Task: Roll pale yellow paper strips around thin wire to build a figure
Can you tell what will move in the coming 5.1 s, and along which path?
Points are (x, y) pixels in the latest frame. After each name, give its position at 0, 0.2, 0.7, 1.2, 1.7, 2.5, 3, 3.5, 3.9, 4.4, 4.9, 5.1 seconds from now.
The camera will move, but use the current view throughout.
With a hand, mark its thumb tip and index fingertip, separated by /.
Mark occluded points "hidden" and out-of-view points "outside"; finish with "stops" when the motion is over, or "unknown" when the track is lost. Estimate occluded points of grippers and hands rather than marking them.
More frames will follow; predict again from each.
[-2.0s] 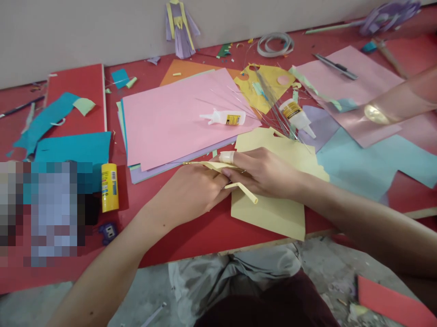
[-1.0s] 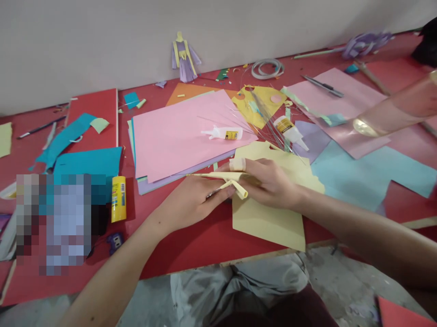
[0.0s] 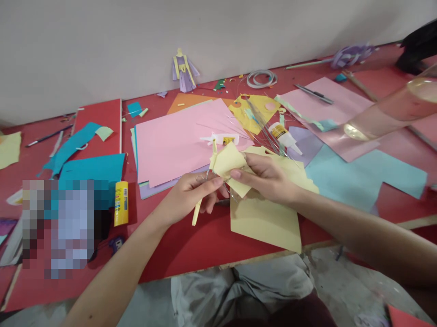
small pale yellow paper piece: (232, 169) (237, 185) (245, 198) (241, 189) (237, 186) (235, 184) (234, 184) (233, 175) stops
left hand: (224, 179)/(226, 197) (223, 177)/(222, 201) (224, 178)/(226, 204) (223, 176)/(225, 203) (222, 175)/(227, 202) (220, 176)/(228, 202) (220, 176)/(227, 200) (217, 172)/(224, 192) (217, 172)/(222, 191) (219, 174)/(222, 192) (225, 182)/(226, 199) (225, 182)/(224, 201)
right hand: (230, 174)/(233, 179) (236, 177)/(230, 183) (252, 185)/(238, 199) (233, 185)/(226, 185) (228, 186)/(222, 178) (225, 185)/(222, 183) (225, 184)/(222, 183) (226, 173)/(220, 170) stops

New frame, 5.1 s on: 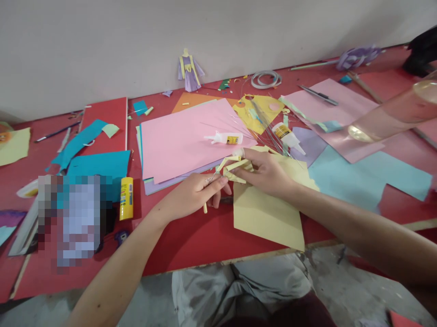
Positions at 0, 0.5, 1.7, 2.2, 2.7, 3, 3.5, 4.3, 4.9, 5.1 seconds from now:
wire figure with pale yellow rolled paper limbs: (216, 177) (216, 177) (218, 182) (218, 182) (220, 183) stops
left hand: (229, 179)/(227, 198) (228, 179)/(225, 199) (230, 185)/(220, 204) (230, 185)/(221, 203) (232, 188)/(219, 204) (233, 190)/(223, 203) (233, 191)/(223, 201) (232, 191)/(224, 201) (231, 189)/(226, 201) (230, 186)/(220, 198)
right hand: (233, 169)/(225, 165) (232, 169)/(225, 166) (235, 177)/(226, 175) (236, 177)/(226, 175) (234, 177)/(223, 174) (236, 178)/(223, 176) (235, 178)/(223, 176) (236, 180)/(222, 179) (232, 179)/(224, 178) (234, 175)/(225, 173)

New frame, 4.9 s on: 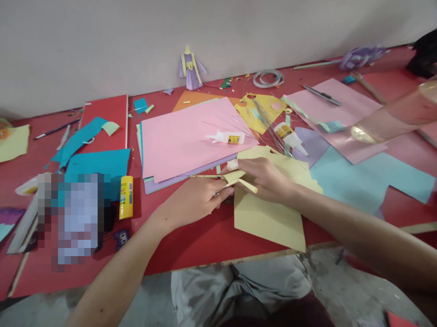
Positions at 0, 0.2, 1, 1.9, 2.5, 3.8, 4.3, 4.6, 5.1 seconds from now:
wire figure with pale yellow rolled paper limbs: (221, 187) (223, 185) (219, 186) (218, 186) (215, 183) (198, 162) stops
small pale yellow paper piece: (234, 177) (236, 173) (239, 172) (238, 177) (242, 170) (246, 162) (240, 172) (242, 170) (244, 170)
left hand: (233, 189)/(227, 201) (232, 186)/(221, 198) (225, 177)/(211, 182) (227, 188)/(216, 179) (225, 182)/(211, 177) (212, 158)/(217, 180) (214, 155)/(216, 183) (212, 154)/(217, 184) (215, 158)/(217, 188)
right hand: (233, 179)/(225, 178) (235, 175)/(226, 173) (232, 177)/(230, 172) (232, 169)/(251, 180) (239, 157)/(259, 172) (248, 142)/(260, 164) (238, 155)/(255, 172) (239, 154)/(255, 171) (241, 149)/(253, 171)

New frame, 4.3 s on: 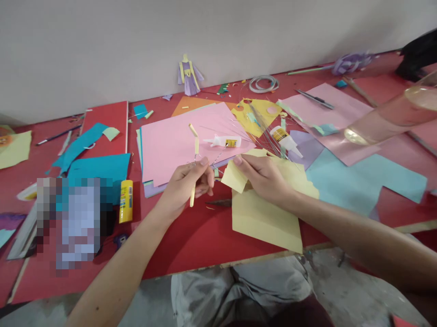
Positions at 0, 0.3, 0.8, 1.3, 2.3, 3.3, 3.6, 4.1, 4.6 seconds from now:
wire figure with pale yellow rolled paper limbs: (197, 164) (194, 165) (195, 166) (190, 163) (200, 166) (207, 169) (206, 169) (205, 169) (211, 173)
small pale yellow paper piece: (236, 175) (238, 173) (239, 173) (243, 170) (235, 178) (232, 184) (232, 183) (233, 186) (232, 193)
left hand: (211, 159)/(213, 186) (208, 158)/(213, 187) (211, 162)/(213, 191) (204, 156)/(208, 184) (214, 163)/(214, 189) (221, 168)/(212, 192) (219, 166)/(219, 189) (219, 167)/(219, 189) (224, 174)/(216, 196)
right hand: (234, 159)/(250, 175) (235, 158)/(251, 174) (236, 153)/(249, 174) (237, 149)/(242, 173) (232, 159)/(248, 177) (227, 168)/(244, 182) (229, 167)/(245, 181) (228, 169)/(247, 182) (225, 179)/(237, 189)

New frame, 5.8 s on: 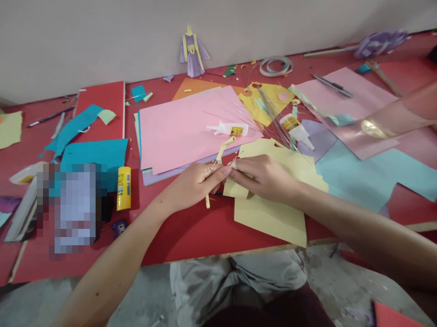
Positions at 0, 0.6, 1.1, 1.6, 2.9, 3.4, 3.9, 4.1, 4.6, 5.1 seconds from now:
wire figure with pale yellow rolled paper limbs: (217, 166) (217, 167) (218, 168) (220, 171) (222, 174) stops
small pale yellow paper piece: (236, 185) (236, 186) (236, 188) (235, 190) (235, 193) stops
left hand: (233, 168)/(215, 190) (232, 171)/(215, 191) (232, 173)/(216, 192) (233, 177)/(216, 192) (233, 180)/(218, 192) stops

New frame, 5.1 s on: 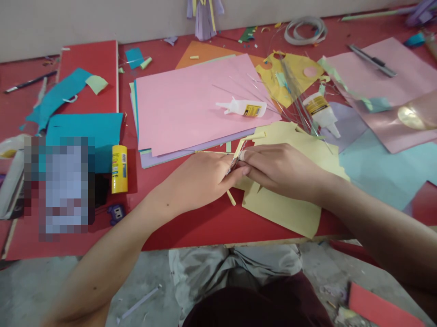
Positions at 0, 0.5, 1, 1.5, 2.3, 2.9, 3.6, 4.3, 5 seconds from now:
wire figure with pale yellow rolled paper limbs: (234, 162) (234, 164) (234, 165) (233, 163) (227, 149) (227, 145) (218, 138) (224, 144) (226, 149)
small pale yellow paper piece: (247, 183) (245, 184) (245, 183) (251, 182) (267, 154) (269, 153) (268, 161) (258, 162) (254, 169)
left hand: (246, 169)/(228, 180) (244, 171)/(230, 174) (244, 171)/(228, 174) (248, 165)/(225, 178) (249, 147)/(244, 181) (249, 143)/(240, 157) (239, 126)/(235, 152) (250, 139)/(241, 157) (257, 155)/(243, 159)
right hand: (244, 166)/(248, 173) (244, 166)/(246, 173) (245, 165)/(248, 171) (246, 163)/(256, 174) (264, 127)/(280, 153) (269, 125)/(277, 153) (267, 126)/(271, 156) (255, 138)/(260, 159) (249, 144)/(264, 162)

